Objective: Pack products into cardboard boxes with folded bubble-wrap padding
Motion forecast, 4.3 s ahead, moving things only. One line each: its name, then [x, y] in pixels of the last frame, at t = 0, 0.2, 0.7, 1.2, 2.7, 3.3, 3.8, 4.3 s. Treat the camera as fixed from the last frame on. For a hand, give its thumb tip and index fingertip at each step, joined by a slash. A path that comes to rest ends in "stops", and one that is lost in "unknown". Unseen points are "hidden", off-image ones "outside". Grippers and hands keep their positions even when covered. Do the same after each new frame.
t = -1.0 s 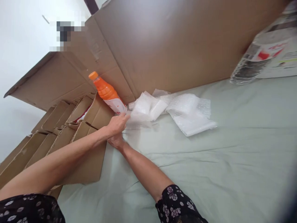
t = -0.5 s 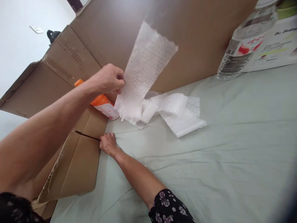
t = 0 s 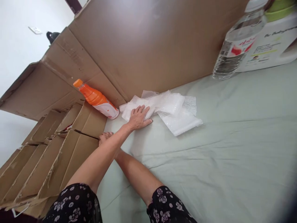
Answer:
cardboard box with red snack packs: [70, 162] [70, 162] [70, 162] [63, 166] [121, 129] [119, 128] [112, 133] [112, 133]
bubble wrap sheet: [160, 103] [162, 103] [162, 103] [162, 103] [162, 103] [162, 103] [175, 117] [177, 148]
left hand: [151, 120]/[148, 108] [150, 131]/[144, 113] [112, 202]/[111, 184] [97, 222]/[101, 211] [116, 148]/[115, 143] [115, 148]/[112, 139] [114, 148]/[107, 139] [124, 185]/[128, 174]

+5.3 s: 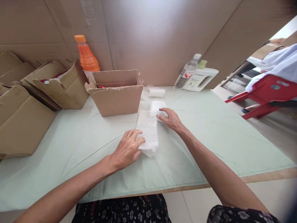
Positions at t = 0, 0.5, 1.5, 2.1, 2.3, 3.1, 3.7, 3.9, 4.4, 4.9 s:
bubble wrap sheet: [148, 131] [134, 149] [135, 149] [151, 73] [157, 83] stops
bubble wrap strip: [158, 108] [158, 108] [158, 108] [158, 108] [153, 108] [155, 110] [140, 135] [137, 138] [134, 144] [134, 144]
left hand: [134, 147]/[144, 144] [110, 165]/[117, 167] [128, 148]/[127, 152] [123, 139]/[128, 137] [123, 139]/[127, 137] [117, 134]/[118, 132] [117, 132]/[114, 124] [110, 141]/[112, 130] [103, 116]/[98, 107] [103, 118]/[98, 108]
right hand: [157, 114]/[157, 111] [148, 127]/[147, 128] [135, 157]/[134, 142] [158, 87]/[161, 81] [160, 114]/[156, 110] [164, 107]/[158, 107] [143, 141]/[139, 137] [141, 145]/[136, 141] [136, 111]/[137, 104] [138, 117]/[138, 111]

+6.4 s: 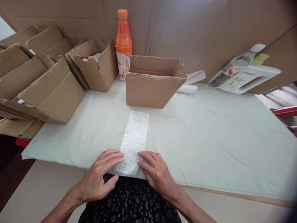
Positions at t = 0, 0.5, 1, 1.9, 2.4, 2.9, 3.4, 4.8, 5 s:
bubble wrap strip: [134, 141] [135, 144] [135, 144] [135, 144] [135, 144] [135, 144] [188, 136] [191, 78] [191, 78]
curled bubble wrap strip: [187, 89] [187, 89] [187, 89] [187, 88] [203, 113] [198, 112] [198, 112] [146, 145] [134, 151]
left hand: [115, 171]/[125, 160] [133, 90]/[139, 75] [134, 94]/[143, 83] [134, 137]/[141, 135] [135, 136]/[141, 135] [128, 128]/[131, 125] [125, 125]/[128, 124] [128, 153]/[127, 156] [115, 162]/[113, 149]
right hand: [144, 163]/[138, 163] [167, 135]/[162, 132] [152, 145]/[145, 139] [192, 93]/[187, 94] [216, 106]/[216, 108] [155, 137]/[150, 129] [190, 120]/[194, 122] [176, 129]/[173, 136] [161, 112]/[160, 118]

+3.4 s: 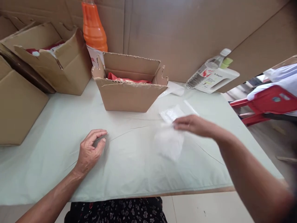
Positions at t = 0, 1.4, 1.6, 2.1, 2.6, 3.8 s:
bubble wrap strip: [169, 141] [171, 80] stops
curled bubble wrap strip: [176, 113] [129, 156] [115, 165] [115, 145] [116, 142] [120, 147]
left hand: [103, 138]/[106, 135] [103, 180]/[103, 181] [86, 195]/[88, 170] [87, 167]/[98, 163] [91, 171]/[84, 146] [105, 161]/[107, 148]
right hand: [171, 124]/[174, 126] [157, 142]/[154, 148] [141, 120]/[141, 126] [134, 166]/[128, 156] [117, 175]/[110, 170] [121, 169]/[117, 161]

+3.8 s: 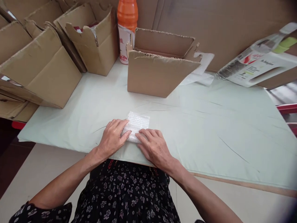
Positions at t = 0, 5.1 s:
left hand: [128, 131]/[129, 122] [119, 101]/[122, 92]

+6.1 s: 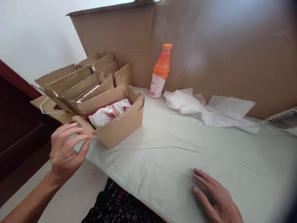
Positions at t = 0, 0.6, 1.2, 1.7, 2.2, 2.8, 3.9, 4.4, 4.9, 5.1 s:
cardboard box with white and maroon pouch: [114, 118] [129, 122] [180, 114] [181, 113] [182, 113] [177, 105] [186, 106] [181, 107] stops
bubble wrap strip: [231, 107] [231, 107] [231, 107] [250, 108] [204, 167] [204, 167] [196, 174] [185, 179] [170, 178] [170, 177]
left hand: [92, 140]/[90, 137] [116, 145]/[110, 131] [161, 129]/[157, 118] [160, 130]/[157, 121] [157, 128]/[157, 119] [152, 122]/[148, 111] [174, 117]/[185, 100] [187, 173]/[187, 153] [158, 183]/[153, 158] [157, 202]/[158, 185]
right hand: [194, 187]/[191, 174] [153, 148]/[156, 131] [219, 135]/[218, 128] [254, 116]/[256, 112] [218, 161]/[216, 152] [196, 129]/[197, 122] [213, 159]/[212, 161] [207, 169]/[204, 166] [191, 143]/[188, 138] [193, 183]/[184, 167]

